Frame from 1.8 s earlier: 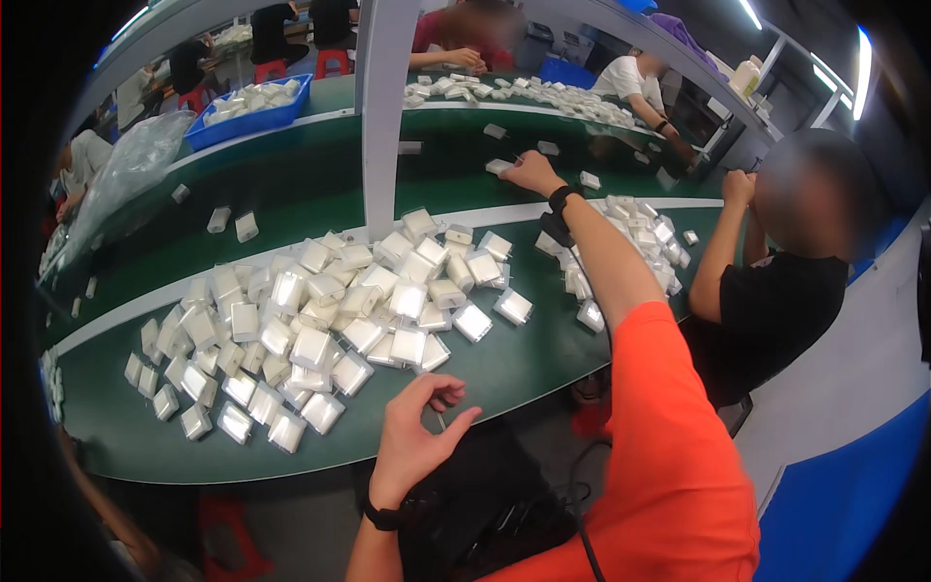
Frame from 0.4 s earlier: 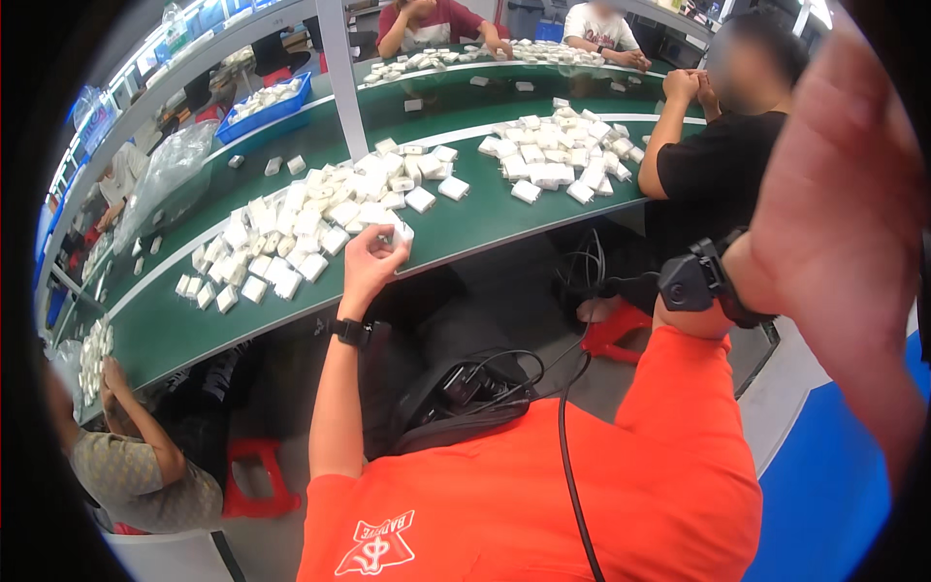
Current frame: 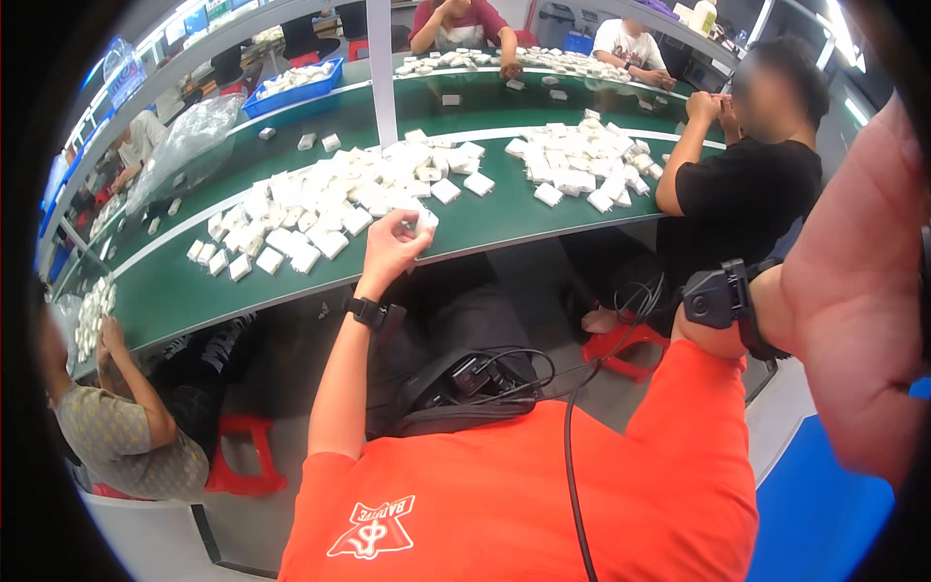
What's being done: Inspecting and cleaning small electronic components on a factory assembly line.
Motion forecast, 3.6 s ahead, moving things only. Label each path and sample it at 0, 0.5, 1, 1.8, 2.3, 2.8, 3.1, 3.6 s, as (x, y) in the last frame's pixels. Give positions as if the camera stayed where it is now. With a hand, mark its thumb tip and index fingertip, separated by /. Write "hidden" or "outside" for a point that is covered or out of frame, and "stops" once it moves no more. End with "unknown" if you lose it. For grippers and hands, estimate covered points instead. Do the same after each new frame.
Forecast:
white charger in clear film: (425, 223) (423, 226) (423, 225) (423, 232) (427, 229) (428, 230) (388, 241) (385, 247)
left hand: (428, 229)/(417, 219) (426, 237)/(418, 226) (428, 237)/(418, 227) (426, 255)/(426, 230) (433, 249)/(426, 223) (440, 251)/(431, 223) (401, 267)/(391, 234) (398, 272)/(390, 244)

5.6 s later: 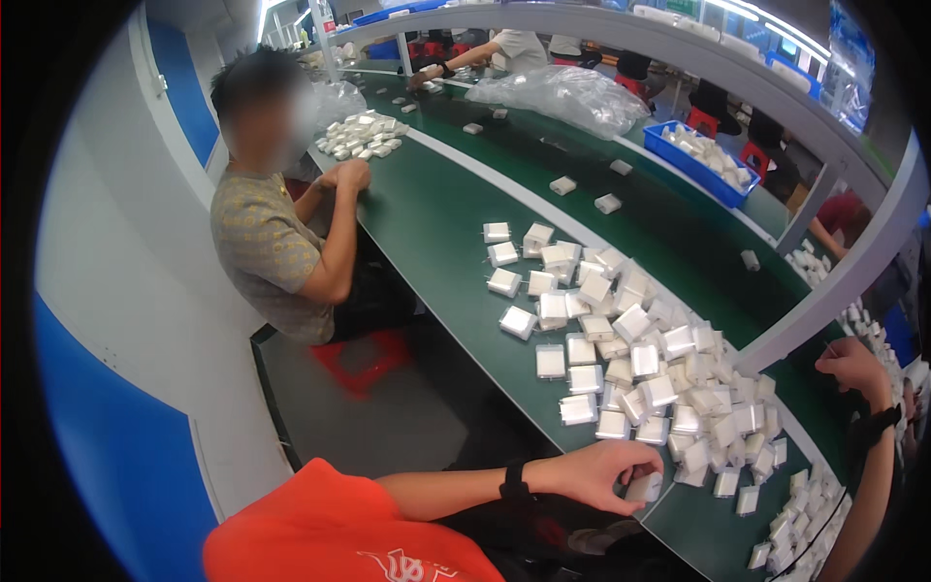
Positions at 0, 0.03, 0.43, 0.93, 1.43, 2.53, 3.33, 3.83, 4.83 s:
right hand: (823, 367)/(828, 369) (818, 359)/(824, 363) (774, 317)/(787, 308) (758, 320)/(770, 304) (757, 319)/(766, 304) (787, 410)/(799, 420) (675, 545)/(680, 559) (684, 541)/(694, 568) (693, 524)/(701, 550)

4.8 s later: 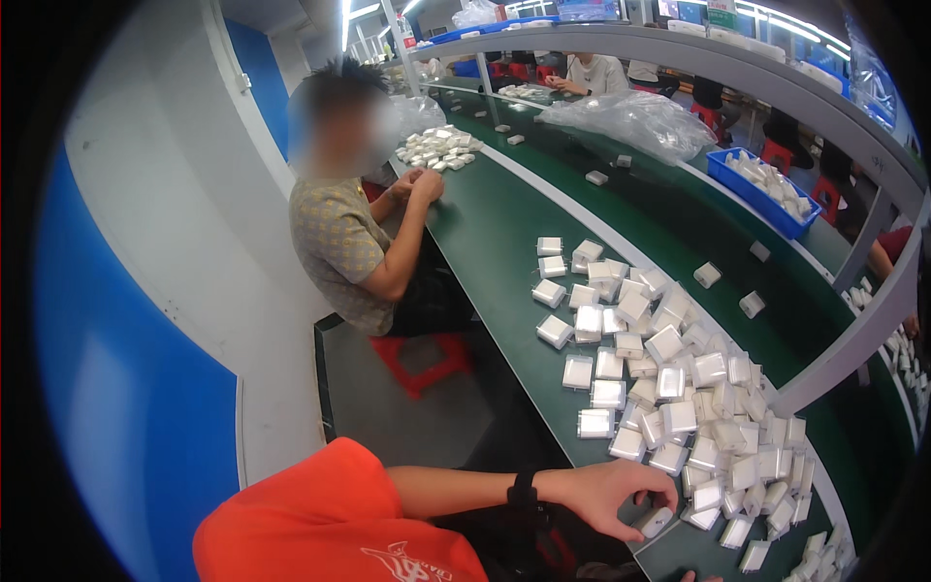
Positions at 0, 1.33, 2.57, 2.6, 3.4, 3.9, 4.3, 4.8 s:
white charger in clear film: (655, 521) (646, 534) hidden hidden (637, 532) (656, 564) (669, 549) (665, 550)
thin metal pick: hidden hidden hidden hidden outside outside outside (695, 571)
left hand: (632, 537)/(666, 509) (634, 550)/(660, 526) (637, 548)/(660, 532) (636, 549)/(660, 532) (619, 545)/(653, 526) (632, 574)/(672, 558) (650, 559)/(686, 540) (648, 558)/(682, 540)
right hand: (693, 571)/outside (682, 578)/outside outside outside (671, 581)/outside outside (680, 570)/(691, 568) (676, 557)/(683, 551)

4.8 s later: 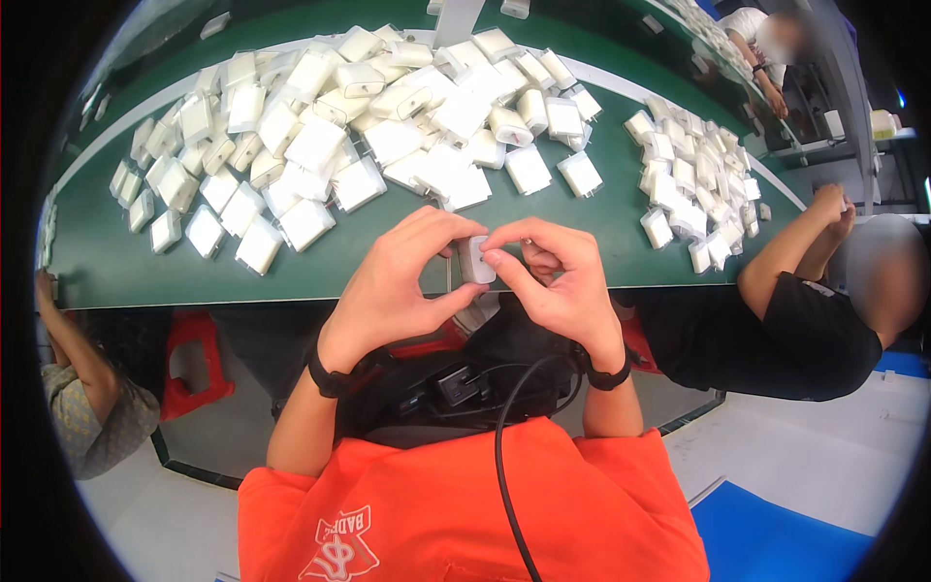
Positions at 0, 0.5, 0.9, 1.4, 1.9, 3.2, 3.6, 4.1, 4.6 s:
thin metal pick: (535, 247) (538, 243) (536, 234) (524, 227) (582, 197) (532, 239) (538, 240) (540, 239) (532, 239)
right hand: (496, 255)/(495, 244) (499, 251)/(498, 245) (497, 247)/(501, 235) (481, 254)/(495, 236) (555, 210)/(542, 214) (516, 240)/(506, 239) (525, 237)/(514, 239) (522, 235)/(518, 232) (508, 240)/(505, 235)

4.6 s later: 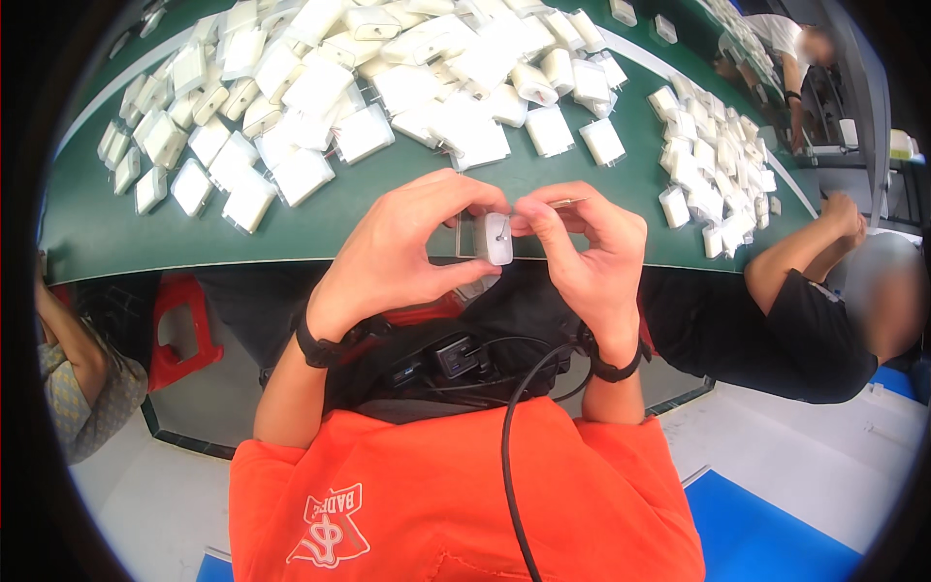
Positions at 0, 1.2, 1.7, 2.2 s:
left hand: (484, 265)/(500, 209) (494, 264)/(503, 207) (496, 278)/(503, 217) (511, 270)/(512, 221)
right hand: (526, 204)/(523, 198) (525, 211)/(526, 209) (515, 220)/(520, 221) (516, 234)/(518, 227)

